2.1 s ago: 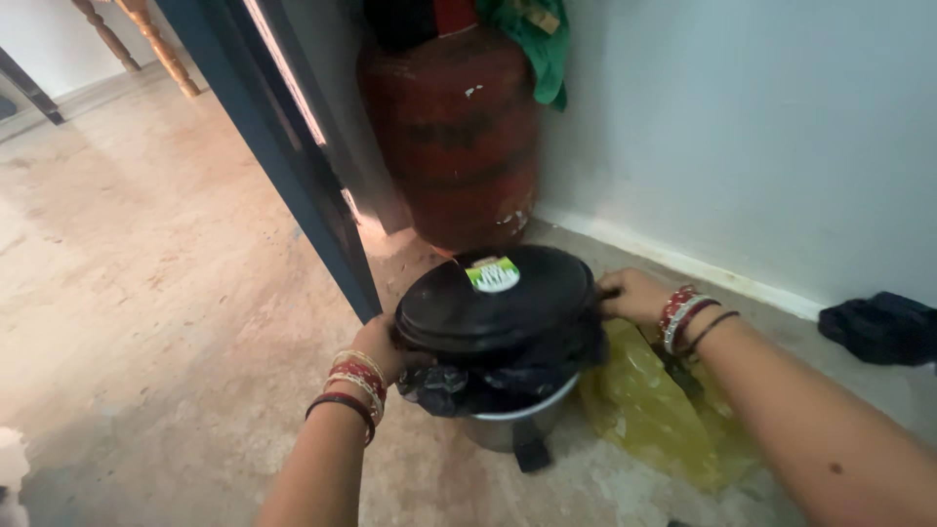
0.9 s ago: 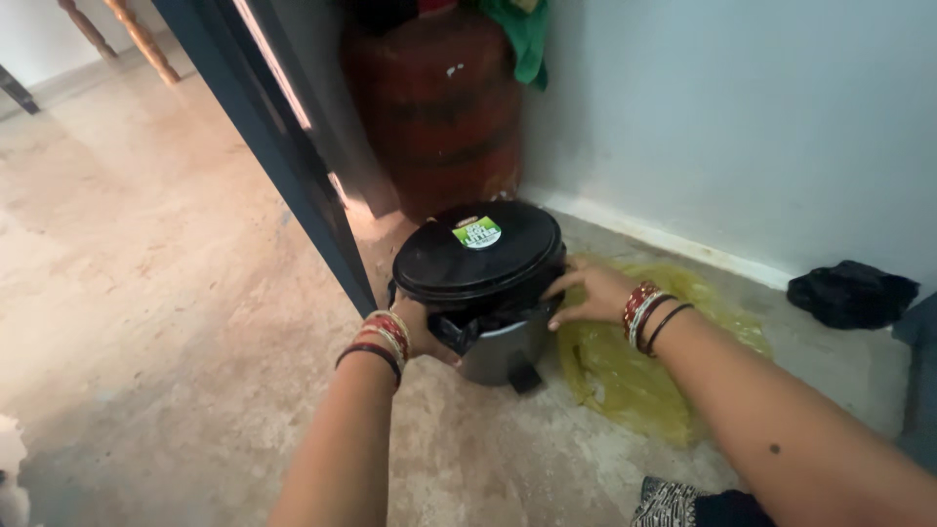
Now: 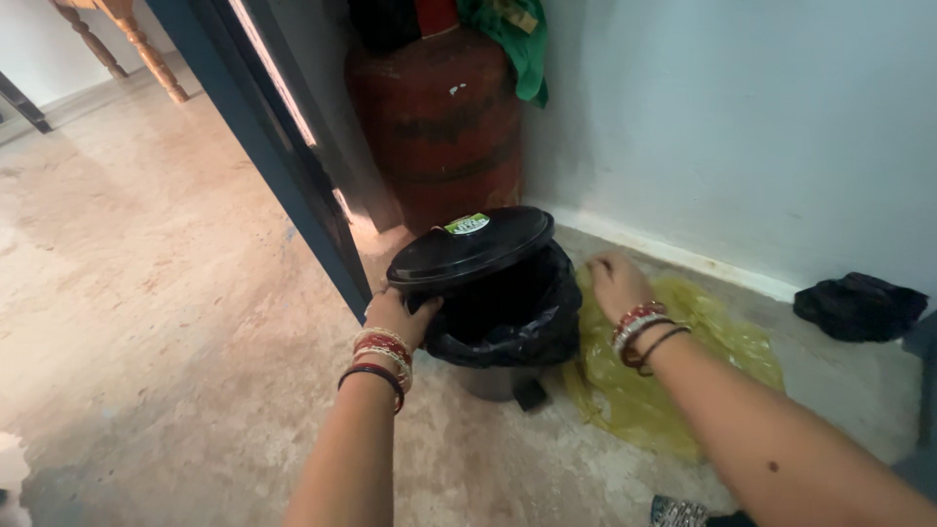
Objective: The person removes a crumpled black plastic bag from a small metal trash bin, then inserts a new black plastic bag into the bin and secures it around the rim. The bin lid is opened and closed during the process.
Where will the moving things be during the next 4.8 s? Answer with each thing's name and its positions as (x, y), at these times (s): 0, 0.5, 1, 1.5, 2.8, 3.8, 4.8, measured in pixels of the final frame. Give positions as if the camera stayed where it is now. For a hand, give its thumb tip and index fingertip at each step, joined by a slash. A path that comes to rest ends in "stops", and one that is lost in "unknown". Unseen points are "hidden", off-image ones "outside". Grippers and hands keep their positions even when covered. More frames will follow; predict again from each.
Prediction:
small pedal trash bin with black lid: (490, 307) (486, 311) (490, 317) (490, 306) (506, 329) (530, 340) (512, 335)
black plastic bin liner: (505, 315) (496, 341) (494, 350) (494, 350) (501, 321) (536, 332) (478, 379)
left hand: (436, 299)/(415, 284) (427, 289)/(423, 275) (377, 292)/(393, 291) (450, 268)/(402, 273) (441, 270)/(438, 271) (493, 263)/(501, 222) (420, 347)/(422, 345)
right hand: (592, 263)/(592, 260) (560, 251)/(555, 242) (574, 247)/(567, 248) (523, 260)/(528, 234) (502, 338)/(497, 357) (478, 330)/(473, 312) (494, 329)/(481, 306)

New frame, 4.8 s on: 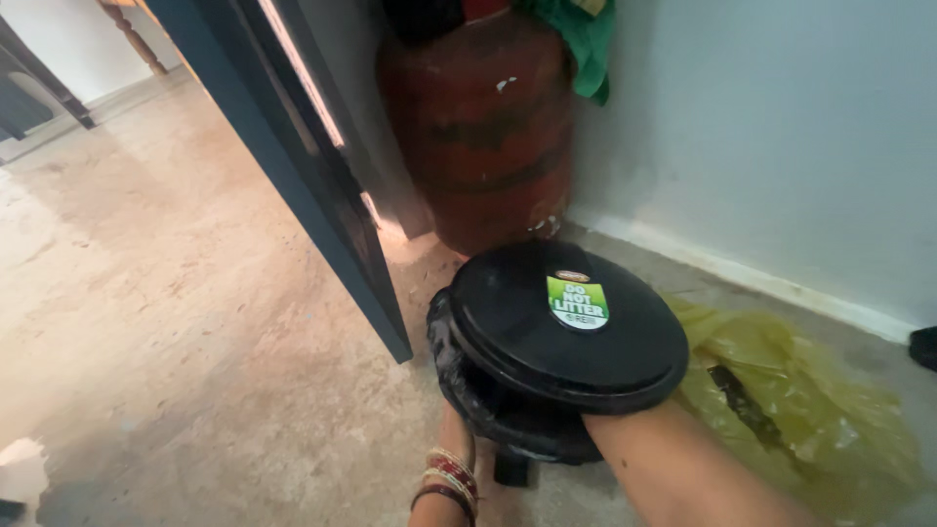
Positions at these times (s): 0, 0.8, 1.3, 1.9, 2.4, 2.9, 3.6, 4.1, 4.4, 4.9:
small pedal trash bin with black lid: (553, 363) (521, 348) (531, 373) (526, 372) (552, 375) (585, 381) (597, 381) (597, 380) (596, 381) (586, 382)
black plastic bin liner: (512, 414) (515, 348) (527, 373) (517, 375) (552, 376) (589, 377) (602, 382) (602, 377) (598, 377) (593, 378)
left hand: (447, 379)/(449, 372) (424, 262)/(411, 267) (403, 252)/(395, 276) (456, 297)/(433, 251) (480, 306)/(465, 223) (536, 280)/(511, 203) (539, 286)/(519, 214) (544, 288)/(525, 215) (543, 285)/(521, 212) (533, 289)/(507, 216)
right hand: (533, 357)/(517, 328) (519, 395)/(514, 360) (522, 413)/(509, 375) (515, 401)/(512, 370) (510, 393)/(506, 363) (486, 376)/(494, 341) (512, 380)/(509, 367) (518, 414)/(515, 403) (528, 429)/(527, 417) (522, 427)/(525, 416)

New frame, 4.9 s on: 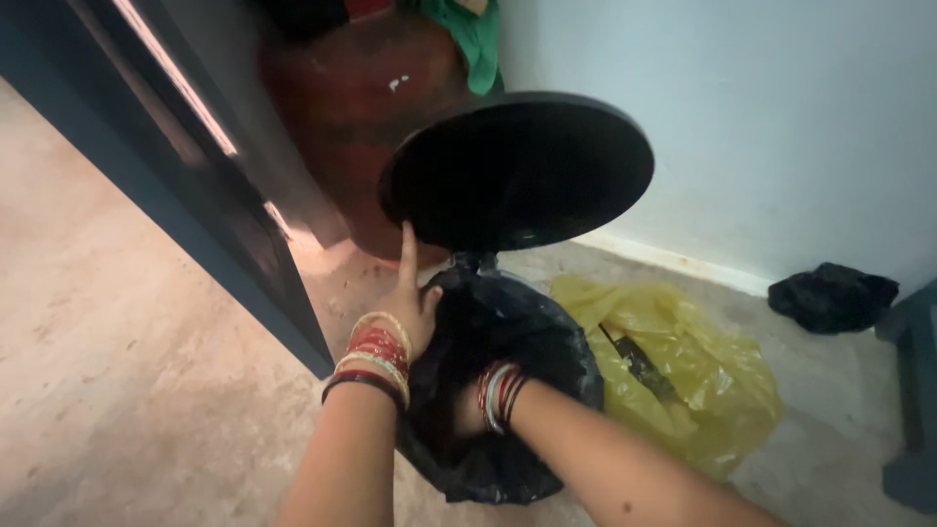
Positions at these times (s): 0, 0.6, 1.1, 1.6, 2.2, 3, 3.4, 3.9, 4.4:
small pedal trash bin with black lid: (501, 378) (479, 379) (470, 359) (478, 353) (490, 359) (468, 356) (462, 338) (458, 347) (441, 343)
black plastic bin liner: (505, 373) (475, 384) (462, 355) (467, 345) (481, 354) hidden hidden hidden hidden
left hand: (433, 295)/(399, 224) (403, 306)/(363, 236) (384, 304)/(327, 267) (383, 296)/(381, 299) (388, 289)/(382, 300) (378, 335)/(373, 351) (372, 321)/(352, 324) (414, 337)/(401, 300) (447, 313)/(388, 282)
right hand: (446, 433)/(449, 421) (476, 403)/(475, 399) (480, 282)/(482, 260) (471, 241)/(479, 239) (511, 268)/(506, 269) (511, 286)/(514, 265) (513, 271)/(516, 253) (457, 297)/(465, 260) (464, 291)/(463, 270)

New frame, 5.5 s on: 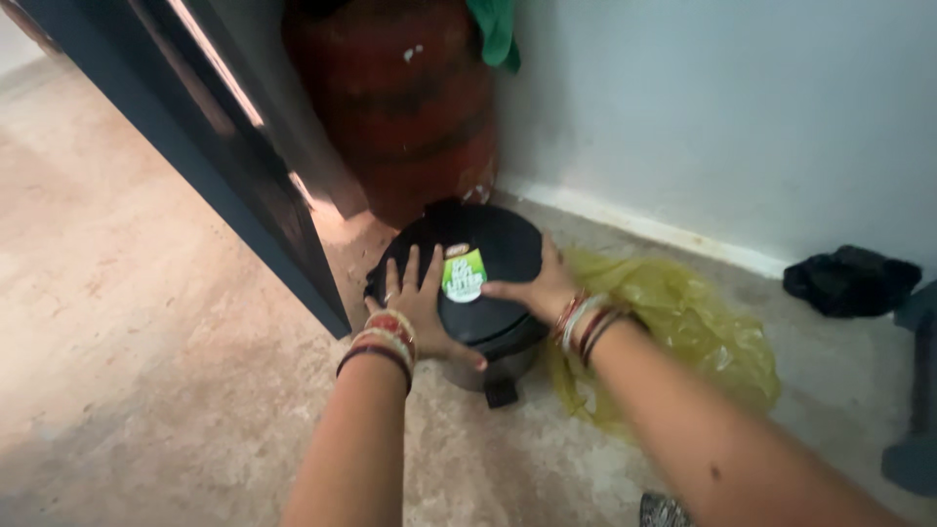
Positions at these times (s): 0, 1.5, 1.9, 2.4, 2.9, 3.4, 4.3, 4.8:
dark grey cleaning rag: hidden (541, 260) (470, 156) (407, 245) (436, 220) (453, 203) (383, 270) (469, 224)
left hand: (476, 371)/(432, 249) (482, 340)/(430, 235) (479, 341)/(430, 238) (461, 346)/(419, 263) (467, 328)/(380, 250) (447, 351)/(373, 249) (443, 339)/(348, 249) (440, 330)/(328, 255)
right hand: (483, 291)/(537, 228) (531, 226)/(531, 216) (484, 107)/(473, 96) (432, 285)/(398, 273) (441, 256)/(422, 226) (443, 226)/(438, 208) (381, 280)/(357, 258) (471, 199)/(472, 197)

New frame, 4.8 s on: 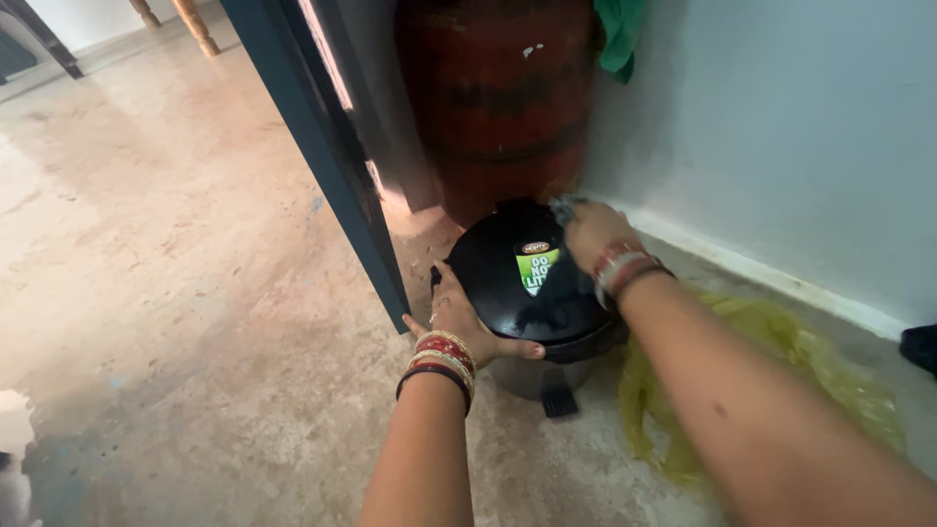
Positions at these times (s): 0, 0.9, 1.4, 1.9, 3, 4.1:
dark grey cleaning rag: (568, 249) (567, 353) (591, 346) (592, 343) (645, 311) (621, 334)
left hand: (542, 359)/(429, 263) (540, 368)/(450, 263) (541, 367)/(450, 263) (541, 364)/(456, 261) (553, 357)/(459, 262) (565, 343)/(463, 260)
right hand: (577, 223)/(574, 221) (590, 339)/(574, 351) (598, 370)/(570, 353) (602, 369)/(579, 353) (680, 310)/(659, 296) (638, 248)/(618, 227)

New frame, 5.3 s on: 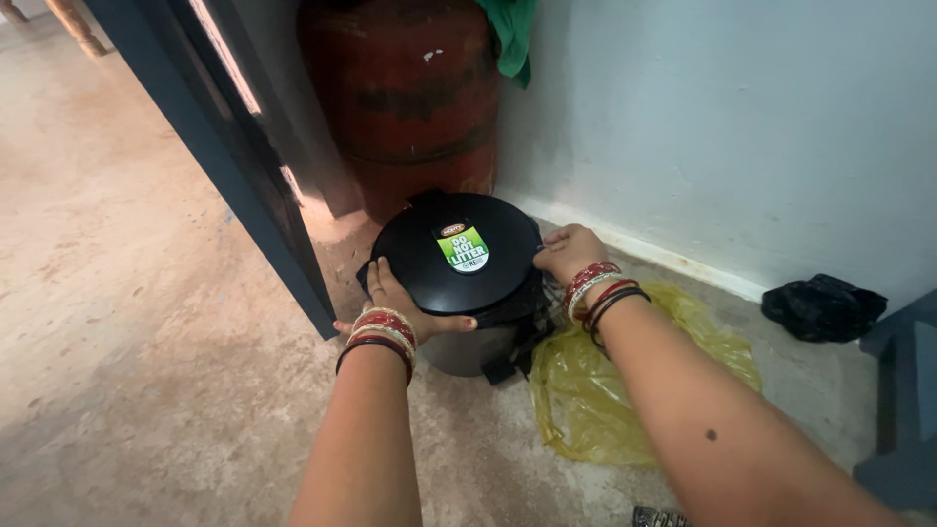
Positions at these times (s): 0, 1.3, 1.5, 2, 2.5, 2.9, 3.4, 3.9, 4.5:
dark grey cleaning rag: (539, 315) (527, 319) (512, 339) (470, 373) (455, 368) (393, 334) (372, 284) (420, 351) (383, 338)
left hand: (475, 327)/(372, 257) (419, 267)/(378, 262) (396, 263)/(379, 262) (448, 338)/(442, 353) (404, 297)/(394, 291) (373, 233)/(363, 226) (375, 238)/(367, 245) (414, 323)/(428, 316) (360, 259)/(378, 258)
right hand: (539, 261)/(551, 247) (469, 315)/(480, 311) (426, 319)/(434, 313) (419, 327)/(424, 313) (436, 302)/(428, 261) (445, 301)/(434, 261) stops

